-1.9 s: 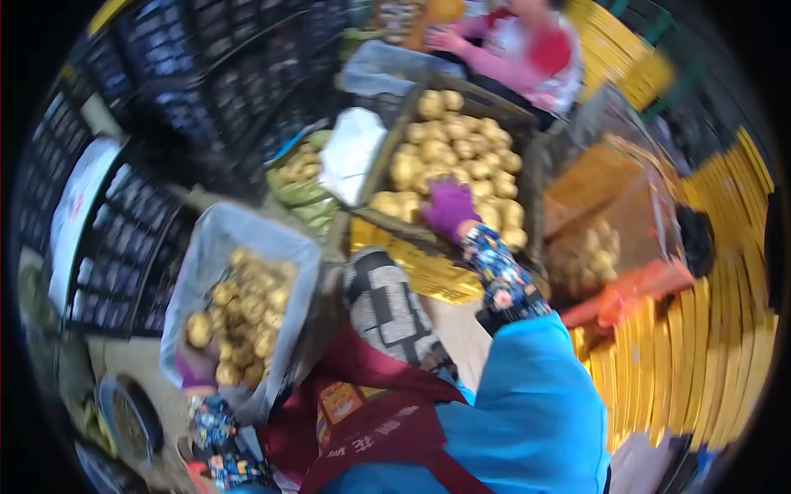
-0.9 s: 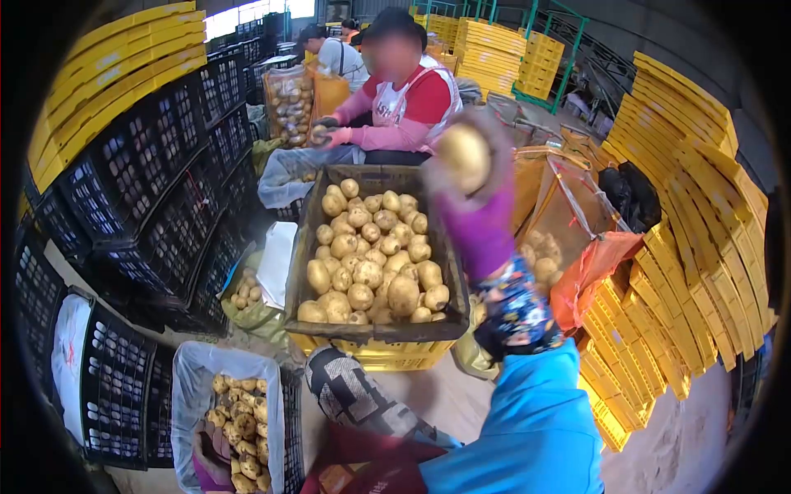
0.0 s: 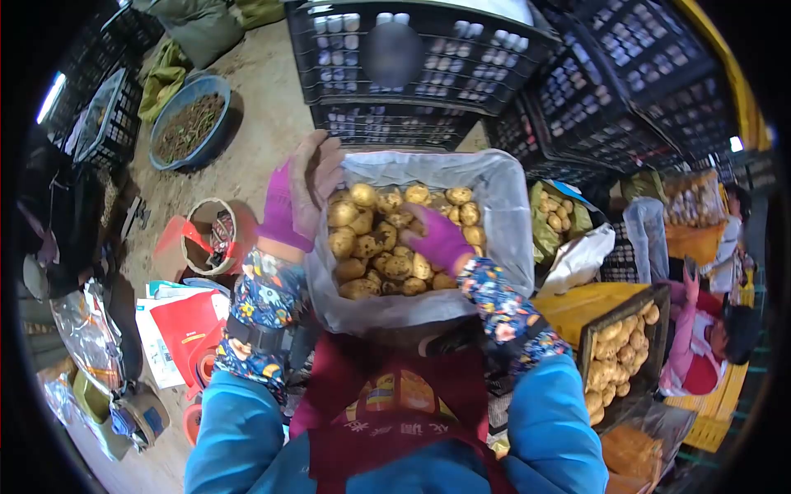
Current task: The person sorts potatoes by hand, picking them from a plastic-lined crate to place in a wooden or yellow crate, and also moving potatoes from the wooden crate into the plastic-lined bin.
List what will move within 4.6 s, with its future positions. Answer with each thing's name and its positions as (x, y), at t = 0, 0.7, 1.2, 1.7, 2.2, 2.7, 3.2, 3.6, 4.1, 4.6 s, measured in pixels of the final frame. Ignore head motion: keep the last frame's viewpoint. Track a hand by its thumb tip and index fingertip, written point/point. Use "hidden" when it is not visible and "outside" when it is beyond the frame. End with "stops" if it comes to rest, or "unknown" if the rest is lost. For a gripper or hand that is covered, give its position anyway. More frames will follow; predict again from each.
smooth yellow potato: (414, 226) (411, 189) (498, 259) (612, 384) hidden hidden hidden hidden hidden hidden
large mud-speckled potato: hidden hidden hidden hidden hidden (343, 212) (447, 201) (466, 224) (453, 217) (455, 219)
left hand: (304, 146)/(320, 134) (380, 176)/(384, 172) (466, 236)/(475, 212) (416, 196)/(422, 189) (353, 154)/(367, 145) (316, 130)/(333, 126) (448, 222)/(451, 193) (467, 244)/(468, 210) (459, 243)/(463, 197) (454, 246)/(460, 195)
right hand: (405, 236)/(406, 208) (409, 214)/(421, 171) (488, 280)/(504, 234) (605, 388)/(619, 384) (568, 278)/(568, 264) (335, 222)/(340, 200) (475, 221)/(494, 184) (494, 223)/(485, 219) (484, 219)/(485, 212) (482, 217)/(470, 205)

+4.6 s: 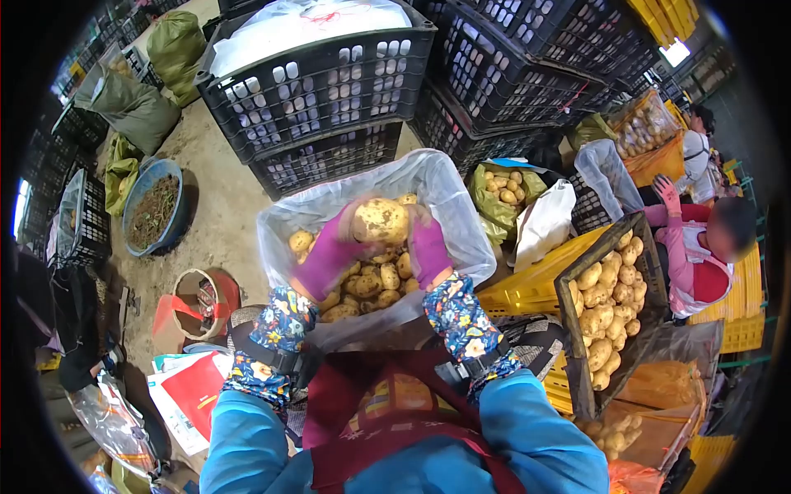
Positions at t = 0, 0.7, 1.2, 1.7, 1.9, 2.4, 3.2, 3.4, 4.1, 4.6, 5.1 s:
large mud-speckled potato: (381, 221) (383, 229) (376, 222) (376, 222) (377, 215) (377, 231) (377, 229) (381, 220) (575, 278) (619, 293) hidden
left hand: (378, 243)/(374, 200) (375, 233)/(374, 211) (354, 227)/(359, 204) (365, 226)/(356, 197) (356, 215)/(360, 200) (377, 257)/(364, 207) (374, 242)/(371, 208) (384, 243)/(365, 191) (374, 227)/(371, 205) (345, 224)/(339, 207) (269, 202)/(278, 186)
right hand: (409, 212)/(398, 206) (359, 218)/(374, 193) (391, 208)/(397, 185) (383, 210)/(386, 194) (374, 211)/(383, 187) (386, 206)/(386, 207) (392, 220)/(388, 200) (423, 200)/(417, 187) (562, 295)/(572, 250) (612, 300)/(619, 281) (510, 244)/(504, 212)

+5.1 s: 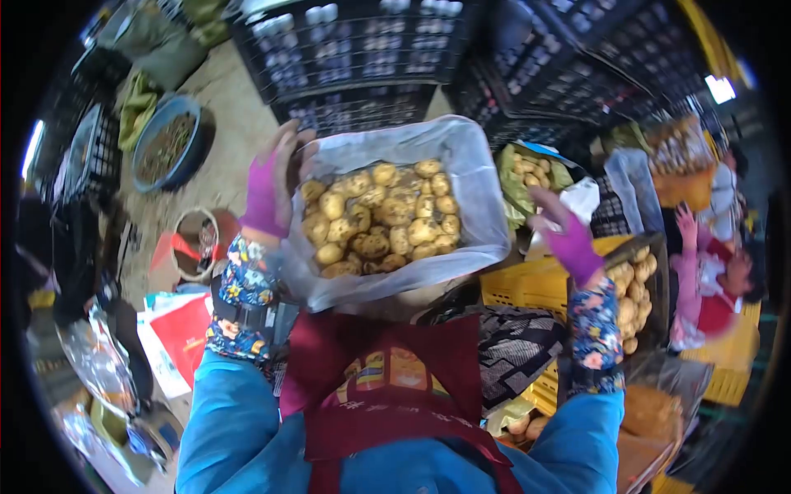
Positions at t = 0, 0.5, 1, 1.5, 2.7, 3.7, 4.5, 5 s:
long yellow potato: hidden hidden hidden hidden (321, 164) hidden (363, 214) (345, 187)
small spotted potato: hidden hidden hidden hidden hidden (381, 167) (468, 212) (644, 340)
left hand: (286, 137)/(298, 124) (248, 126)/(264, 117) (258, 130)/(277, 119) (265, 123)/(285, 115) (307, 130)/(330, 143) (385, 194)/(384, 147) (371, 164)/(392, 170) (346, 158)/(357, 159)
right hand: (535, 225)/(533, 191) (317, 241)/(306, 218) (396, 212)/(395, 188) (393, 233)/(392, 232) (386, 264)/(399, 261) (393, 167)/(415, 143) (430, 172)/(430, 153) (637, 331)/(647, 336)

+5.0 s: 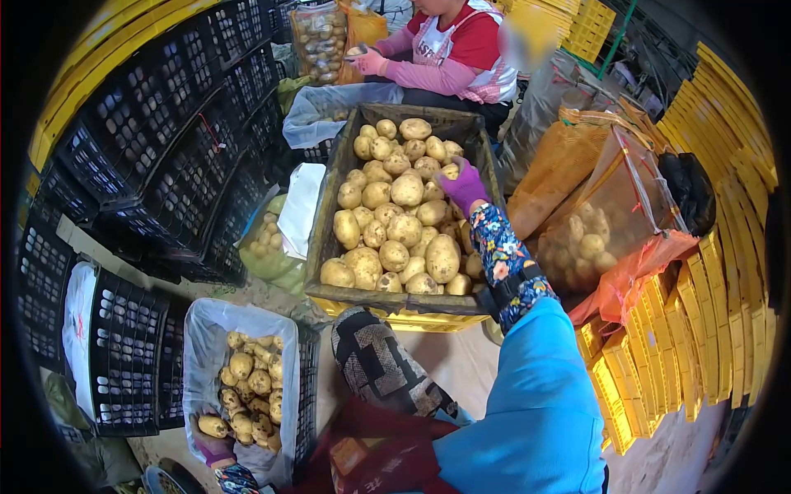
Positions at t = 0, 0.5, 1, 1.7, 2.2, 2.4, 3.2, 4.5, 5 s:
long yellow potato: (213, 426) (305, 274) (456, 207) hidden hidden hidden hidden hidden hidden
small spotted potato: (451, 170) (477, 203) hidden hidden hidden hidden hidden hidden hidden
pale oval potato: hidden hidden hidden hidden hidden hidden hidden (239, 359) (180, 412)
left hand: (191, 419)/(197, 408) (306, 274)/(287, 249) (193, 373)/(201, 355) (191, 442)/(195, 429) (164, 450)/(168, 435) (159, 463)/(160, 447) (154, 446)/(158, 431) (164, 425)/(171, 419) (168, 431)/(177, 413)
right hand: (433, 181)/(450, 162) (313, 289)/(293, 235) (454, 214)/(464, 191) (453, 216)/(448, 182) (226, 356)/(215, 333) (253, 435)/(241, 431) (281, 349)/(277, 344) (244, 368)/(235, 356) (177, 382)/(177, 375)

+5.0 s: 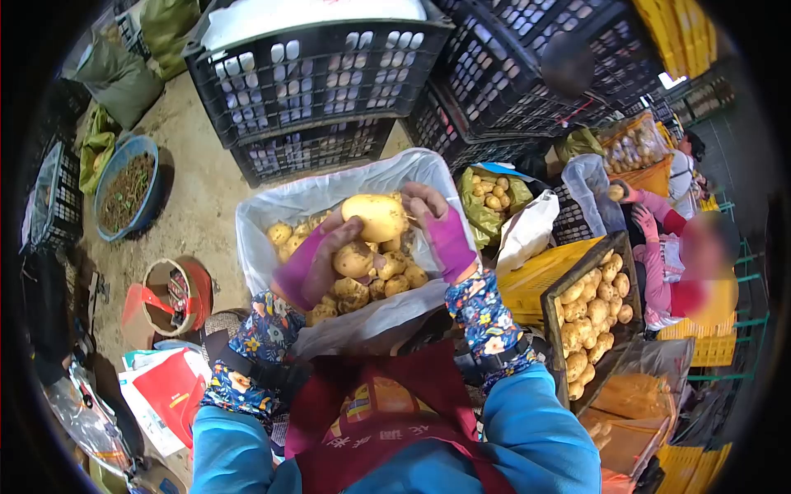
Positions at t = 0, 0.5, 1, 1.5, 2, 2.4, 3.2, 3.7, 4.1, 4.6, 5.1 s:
round yellow potato: (353, 259) (361, 263) (426, 279) (464, 269) (532, 260) (683, 357) hidden hidden hidden hidden hidden
pale oval potato: (374, 217) (365, 217) (610, 270) (620, 265) hidden hidden hidden hidden hidden hidden hidden
large oval potato: hidden hidden hidden hidden hidden hidden hidden hidden (329, 231) (326, 205) (237, 186)
left hand: (358, 221)/(378, 217) (364, 233)/(369, 222) (440, 244)/(439, 239) (477, 240)/(472, 237) (543, 248)/(537, 236) (524, 252)/(527, 263) (288, 184)/(308, 183) (236, 169)/(261, 167) (257, 189)/(270, 183) (306, 201)/(324, 191) (231, 179)/(233, 160)
right hand: (416, 201)/(407, 190) (412, 249)/(436, 202) (605, 275)/(615, 261) (619, 264)/(628, 267) (613, 262)/(622, 240) (664, 367)/(687, 364) (551, 270)/(541, 236) (344, 291)/(341, 282) (324, 248)/(326, 220) (361, 195)/(363, 178) (288, 259)/(299, 230)

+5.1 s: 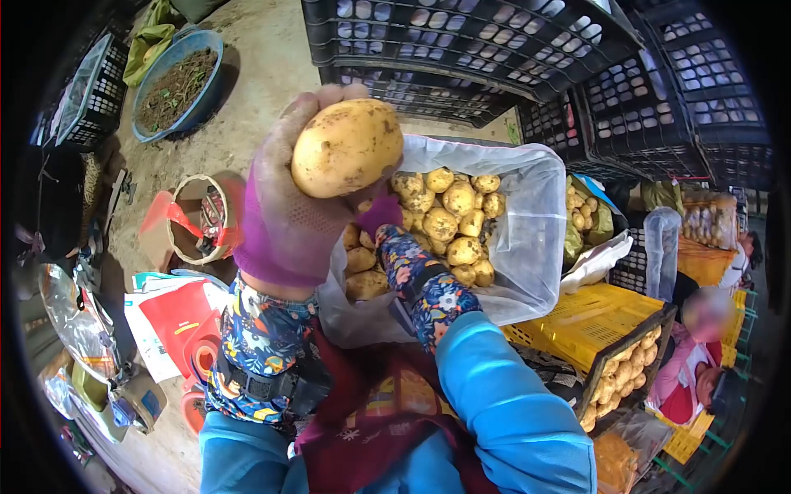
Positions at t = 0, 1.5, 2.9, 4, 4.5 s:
large oval potato: (347, 147) (481, 319) (632, 396) hidden hidden
plump yellow potato: (367, 205) (667, 407) hidden hidden hidden
left hand: (343, 137)/(347, 99) (489, 301)/(509, 295) (565, 315)/(555, 270) (411, 163)/(423, 147) (342, 139)/(377, 118)
right hand: (355, 213)/(376, 183) (669, 418)/(676, 394) (632, 376)/(638, 381) (554, 284)/(546, 266) (417, 264)/(420, 251)

